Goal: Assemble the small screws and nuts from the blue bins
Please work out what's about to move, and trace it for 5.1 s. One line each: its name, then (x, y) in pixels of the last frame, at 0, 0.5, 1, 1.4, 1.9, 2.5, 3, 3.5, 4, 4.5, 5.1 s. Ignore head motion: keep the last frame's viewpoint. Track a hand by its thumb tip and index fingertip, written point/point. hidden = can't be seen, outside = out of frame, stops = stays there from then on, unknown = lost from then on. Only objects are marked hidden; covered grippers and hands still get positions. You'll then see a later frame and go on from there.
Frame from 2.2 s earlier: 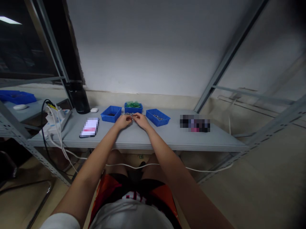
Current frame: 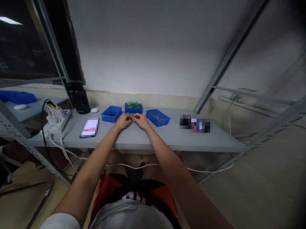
left hand: (131, 120)/(132, 120) (131, 121)/(131, 121) (130, 117)/(130, 117) (112, 110)/(111, 109) (116, 113)/(113, 110) (129, 118)/(131, 114) (131, 119)/(132, 118) (131, 118)/(132, 118) (131, 117)/(132, 116) (132, 119)/(132, 118) (131, 121)/(132, 120)
right hand: (132, 118)/(132, 118) (133, 117)/(132, 118) (134, 118)/(133, 118) (143, 120)/(142, 117) (143, 119)/(140, 119) (142, 119)/(140, 120) (138, 116)/(136, 116) (133, 118)/(132, 118) (132, 119)/(131, 119) stops

